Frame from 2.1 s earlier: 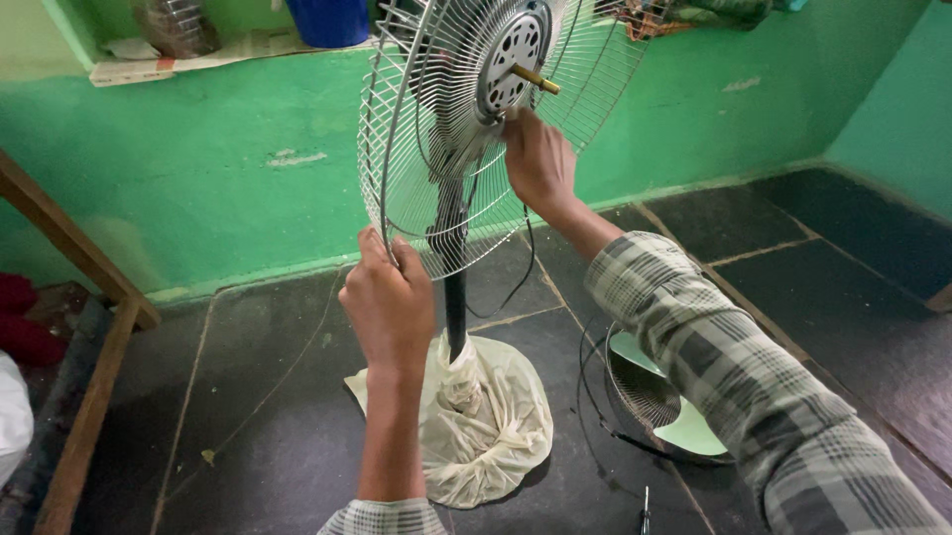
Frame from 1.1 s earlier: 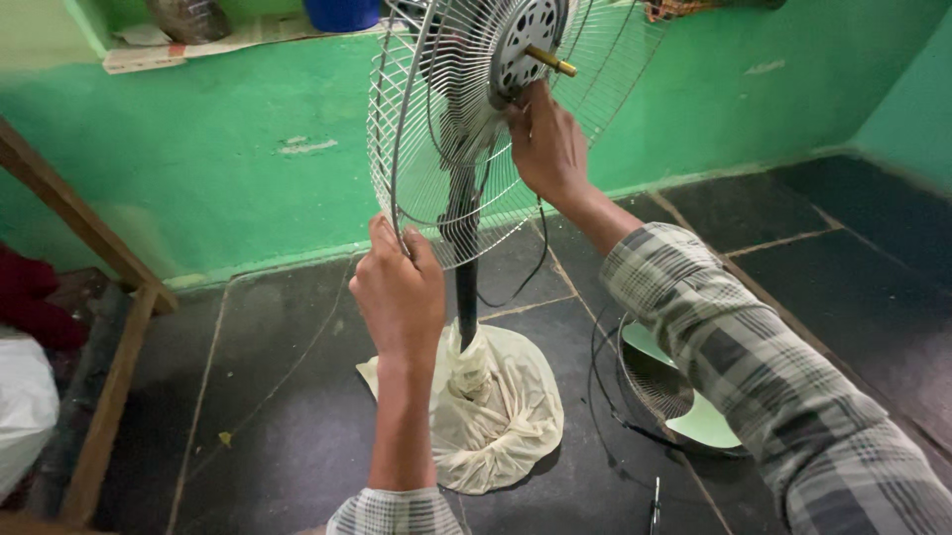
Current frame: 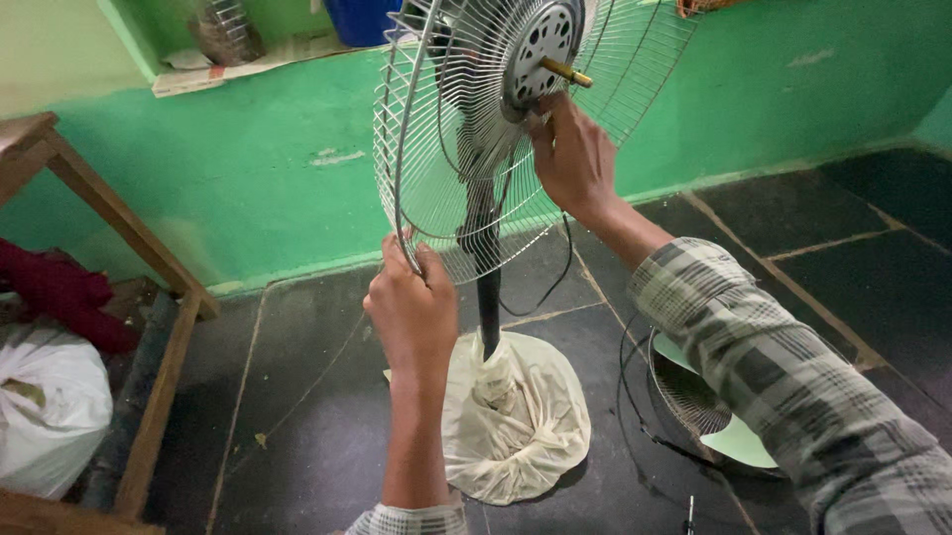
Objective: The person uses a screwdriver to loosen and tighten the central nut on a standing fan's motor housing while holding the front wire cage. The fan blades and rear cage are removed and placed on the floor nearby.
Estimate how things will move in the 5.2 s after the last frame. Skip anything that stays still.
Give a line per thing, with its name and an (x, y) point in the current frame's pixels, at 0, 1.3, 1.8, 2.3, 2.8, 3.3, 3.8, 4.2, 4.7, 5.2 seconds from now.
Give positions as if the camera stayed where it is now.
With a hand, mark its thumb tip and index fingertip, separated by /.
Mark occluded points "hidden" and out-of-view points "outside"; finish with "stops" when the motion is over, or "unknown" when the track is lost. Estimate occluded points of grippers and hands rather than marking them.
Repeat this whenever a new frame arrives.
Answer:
white wire fan cage: (530, 68) (608, 81) (608, 81) (608, 81) (608, 81) (608, 81) (608, 81) (608, 81) (608, 81) (562, 69)
small dark screw: (531, 108) (549, 118) stops
small dark screw: hidden hidden hidden hidden hidden (604, 376) (601, 275) (627, 311) (653, 325) (583, 359)
left hand: (421, 248)/(410, 233) (498, 316)/(475, 307) (554, 341)/(567, 324) (617, 440)/(610, 434) (610, 421)/(610, 412) (607, 376)/(602, 374) (597, 286)/(580, 258) (620, 318)/(592, 279) (634, 310)/(599, 265) (442, 229)/(405, 210)
right hand: (537, 118)/(542, 117) (623, 292)/(608, 312) (625, 290)/(636, 305) (676, 261)/(678, 273) (670, 280)/(676, 293) (611, 297)/(610, 289) (618, 290)/(606, 261) (640, 327)/(637, 304) (657, 334)/(664, 320) (594, 366)/(595, 357)

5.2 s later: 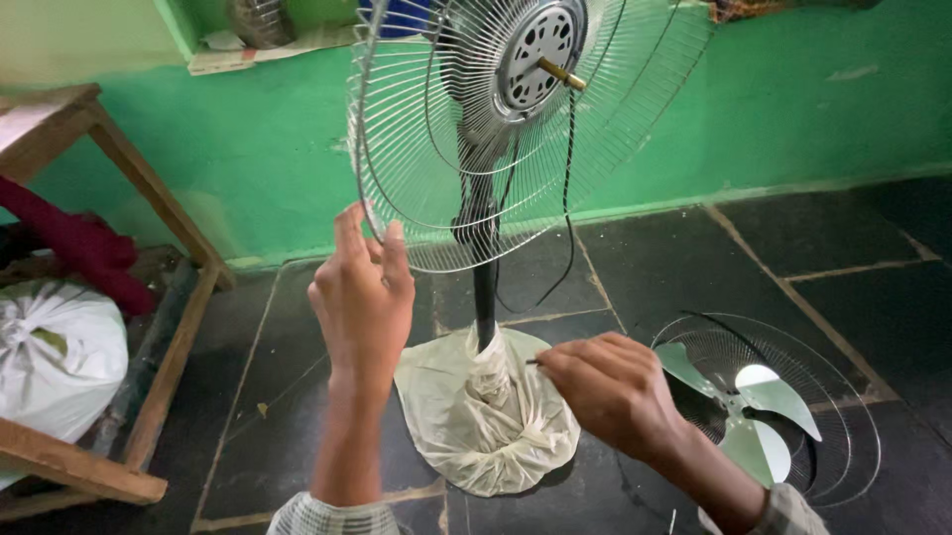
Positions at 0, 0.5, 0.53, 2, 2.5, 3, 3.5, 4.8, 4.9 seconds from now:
small dark screw: (533, 361) (515, 377) (515, 377) (501, 121) (496, 73) (491, 68) stops
left hand: (396, 223)/(364, 203) (372, 222)/(356, 208) stops
right hand: (542, 369)/(543, 361) (528, 386)/(523, 372) (528, 387)/(522, 373) (510, 131)/(512, 121) (504, 76)/(504, 69) (495, 72)/(497, 70) (495, 74)/(507, 64) (492, 72)/(496, 64) (495, 75)/(494, 68)

